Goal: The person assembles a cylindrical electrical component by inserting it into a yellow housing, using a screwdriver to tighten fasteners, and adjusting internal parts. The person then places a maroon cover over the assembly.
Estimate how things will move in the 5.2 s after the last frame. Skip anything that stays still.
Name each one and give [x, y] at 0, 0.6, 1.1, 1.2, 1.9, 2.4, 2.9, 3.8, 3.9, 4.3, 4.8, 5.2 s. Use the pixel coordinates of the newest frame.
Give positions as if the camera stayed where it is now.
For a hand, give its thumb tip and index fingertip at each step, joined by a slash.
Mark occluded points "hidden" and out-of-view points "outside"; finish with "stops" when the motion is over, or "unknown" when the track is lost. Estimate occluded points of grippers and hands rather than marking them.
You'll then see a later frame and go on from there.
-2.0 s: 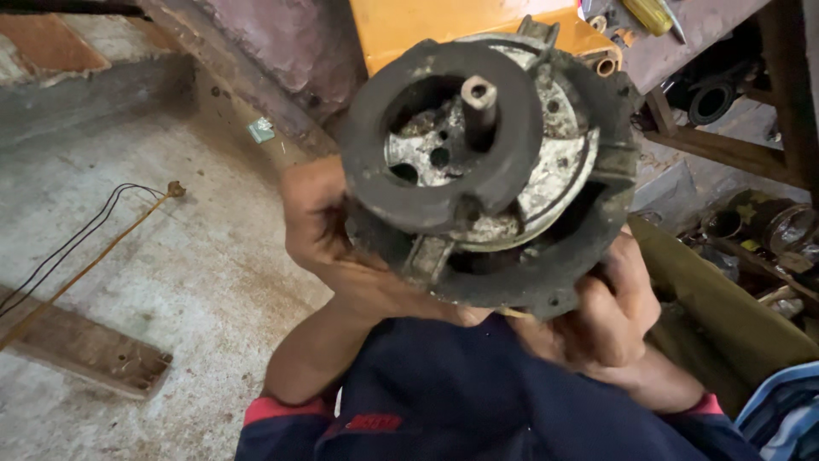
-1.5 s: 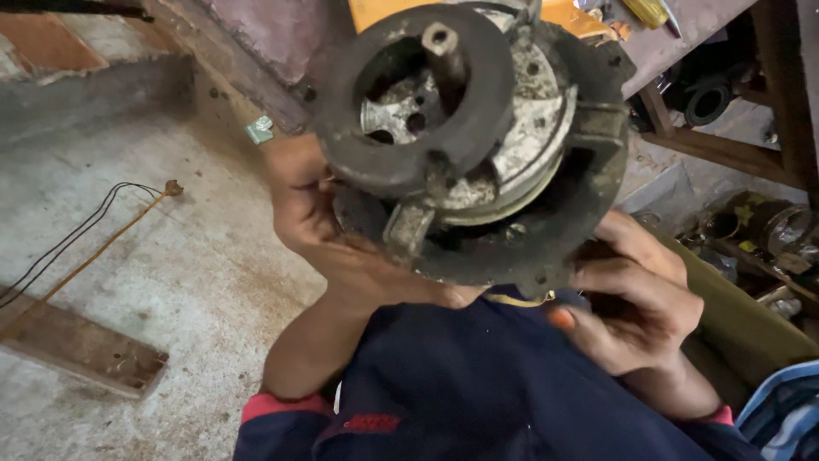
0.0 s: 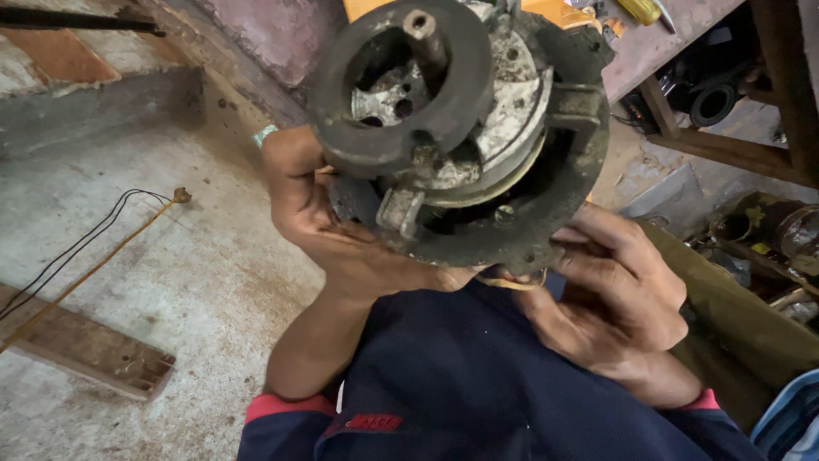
cylindrical electric motor assembly: [458, 134] [459, 143] [472, 147] [473, 146] [466, 147] [466, 147] [477, 149] [486, 157] [487, 157] [488, 154] [479, 152] [478, 148]
left hand: [474, 263]/[362, 147] [456, 274]/[360, 150] [463, 279]/[368, 157] [465, 280]/[367, 158] [466, 281]/[364, 156] [467, 276]/[367, 159] [474, 281]/[374, 162] [472, 285]/[380, 170] [473, 286]/[379, 168] [470, 283]/[378, 162] [460, 287]/[373, 161] [462, 287]/[369, 155]
right hand: [516, 267]/[549, 240] [542, 253]/[556, 245] [544, 268]/[557, 250] [554, 258]/[566, 247] [539, 264]/[540, 253] [522, 256]/[542, 246] [528, 252]/[552, 252] [523, 263]/[550, 264] [530, 257]/[557, 251] [546, 261]/[594, 237] [538, 264]/[560, 248] [518, 253]/[543, 250]

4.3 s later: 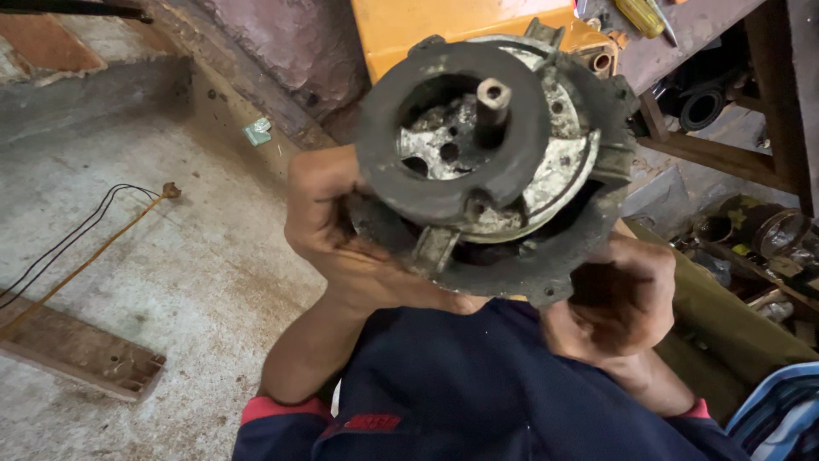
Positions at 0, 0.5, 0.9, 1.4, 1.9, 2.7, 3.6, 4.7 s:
cylindrical electric motor assembly: [494, 164] [486, 163] [485, 160] [475, 159] [477, 148] [477, 161] [505, 215] [509, 195]
left hand: [476, 294]/[387, 172] [466, 298]/[381, 171] [467, 298]/[378, 165] [463, 299]/[371, 167] [470, 298]/[369, 162] [494, 285]/[387, 176] [504, 287]/[398, 199] [522, 284]/[412, 241]
right hand: [546, 270]/[595, 248] [540, 274]/[562, 259] [521, 263]/[546, 261] [518, 273]/[535, 280] [522, 276]/[540, 292] [549, 301]/[549, 285] [612, 263]/[638, 240] [560, 232]/[570, 210]

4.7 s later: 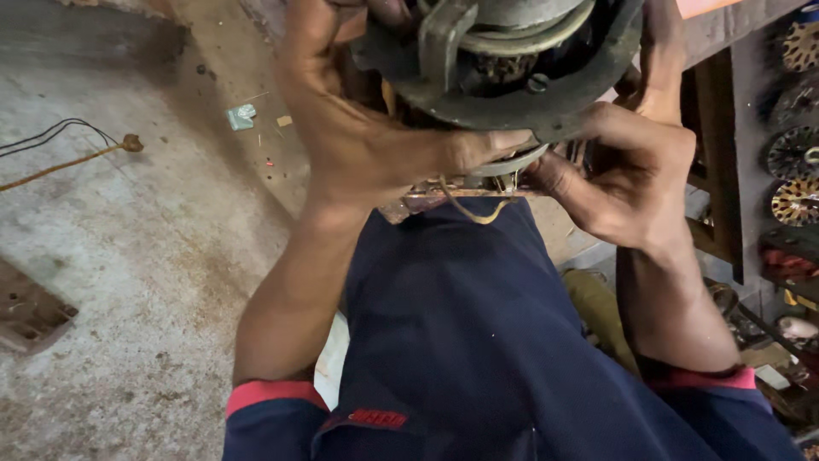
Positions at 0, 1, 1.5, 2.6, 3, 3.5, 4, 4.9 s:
cylindrical electric motor assembly: [496, 67] [502, 65] [511, 73] [585, 56] [572, 63] [535, 69] [536, 102] [504, 113]
left hand: [498, 135]/[406, 21] [508, 123]/[411, 14] [505, 124]/outside [529, 125]/outside [529, 164]/outside [514, 171]/outside [514, 159]/[525, 40] [477, 172]/[480, 47]
right hand: [534, 157]/[546, 129] [535, 157]/[541, 126] [579, 148]/[624, 83] [573, 134]/outside [576, 171]/outside [719, 55]/outside [610, 165]/[630, 58] [541, 214]/[601, 9]

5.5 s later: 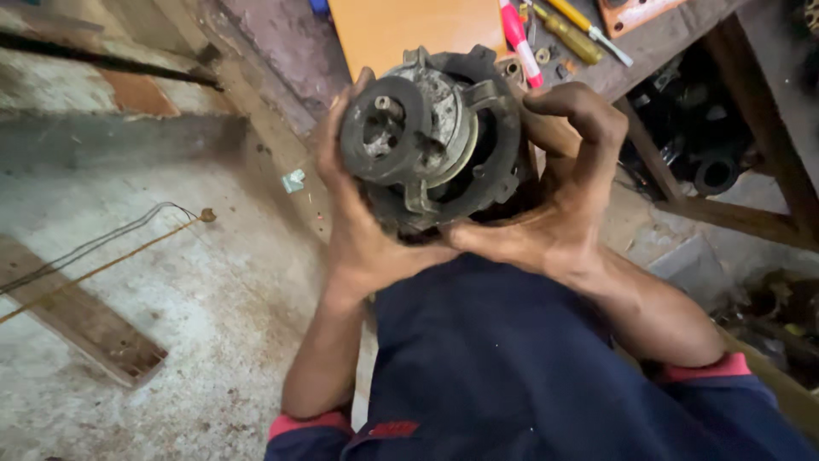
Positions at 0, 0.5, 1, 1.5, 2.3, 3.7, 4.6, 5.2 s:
cylindrical electric motor assembly: [433, 141] [445, 157] [465, 158] [460, 164] [423, 162] [410, 183] stops
screwdriver with translucent yellow handle: [567, 35] [567, 35] [567, 35] [567, 35] [567, 35] [659, 77] [582, 180] [583, 191]
left hand: [474, 239]/[328, 112] [490, 224]/[344, 124] [489, 248]/[364, 117] [486, 235]/[352, 110] [342, 181]/[331, 76] [291, 177]/[340, 126] [299, 166]/[354, 122] [308, 159]/[365, 121]
right hand: [448, 233]/[552, 106] [483, 228]/[583, 104] [547, 236]/[560, 95] [534, 178]/[403, 90] [633, 80]/[646, 46] [729, 77]/[658, 82] [674, 158]/[602, 147] [655, 180]/[613, 149]

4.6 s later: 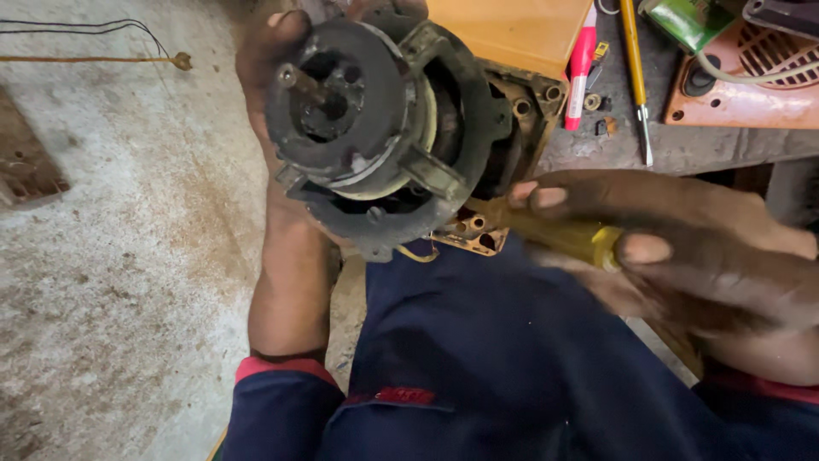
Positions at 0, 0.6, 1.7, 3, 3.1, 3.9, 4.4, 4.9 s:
screwdriver with translucent yellow handle: [544, 230] [545, 244] [520, 278] [525, 276] [521, 273] [491, 269] [517, 281] [516, 275]
left hand: [269, 38]/[358, 29] [284, 38]/[369, 34] [293, 29]/[377, 40] [286, 30]/[390, 51] [285, 31]/[398, 43] [290, 29]/[408, 39] [290, 24]/[409, 27] [293, 25]/[405, 40]
right hand: [640, 262]/[581, 208] [607, 272]/[588, 217] [552, 295]/[613, 303] [548, 283]/[637, 314] [537, 291]/[589, 296] [549, 315]/[498, 242] [539, 308]/[600, 316] [567, 313]/[524, 254]

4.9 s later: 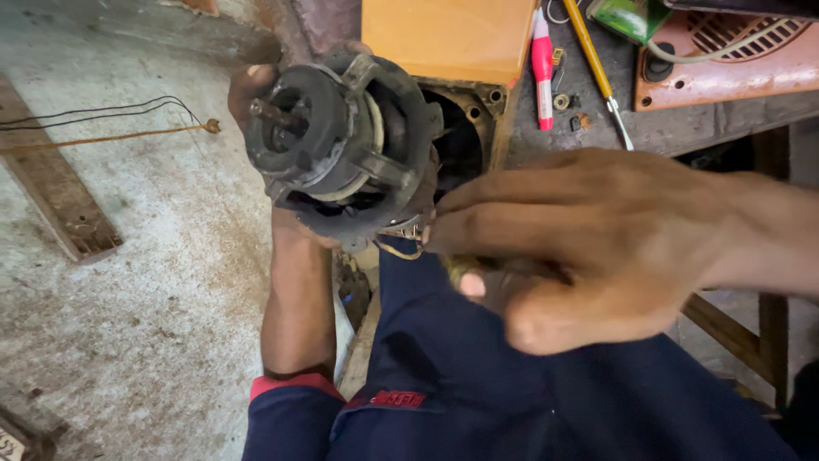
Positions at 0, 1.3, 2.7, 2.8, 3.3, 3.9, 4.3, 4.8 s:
cylindrical electric motor assembly: [346, 150] [355, 162] [355, 164] [356, 163] stops
screwdriver with translucent yellow handle: [450, 262] [484, 233] [489, 239] [491, 241] [483, 233] [476, 244] [474, 258] [501, 210]
left hand: [255, 76]/[351, 73] [263, 89]/[363, 84] [265, 98]/[364, 78] [264, 94]/[366, 76] [266, 95]/[368, 79] [262, 105]/[363, 87] [266, 101]/[364, 85] [270, 86]/[373, 80]
right hand: [513, 295]/[462, 244] [528, 261]/[537, 238] [518, 257]/[543, 243] [512, 260]/[498, 227] [510, 267]/[514, 238] [523, 276]/[506, 244] [521, 291]/[509, 269] [574, 239]/[536, 195]

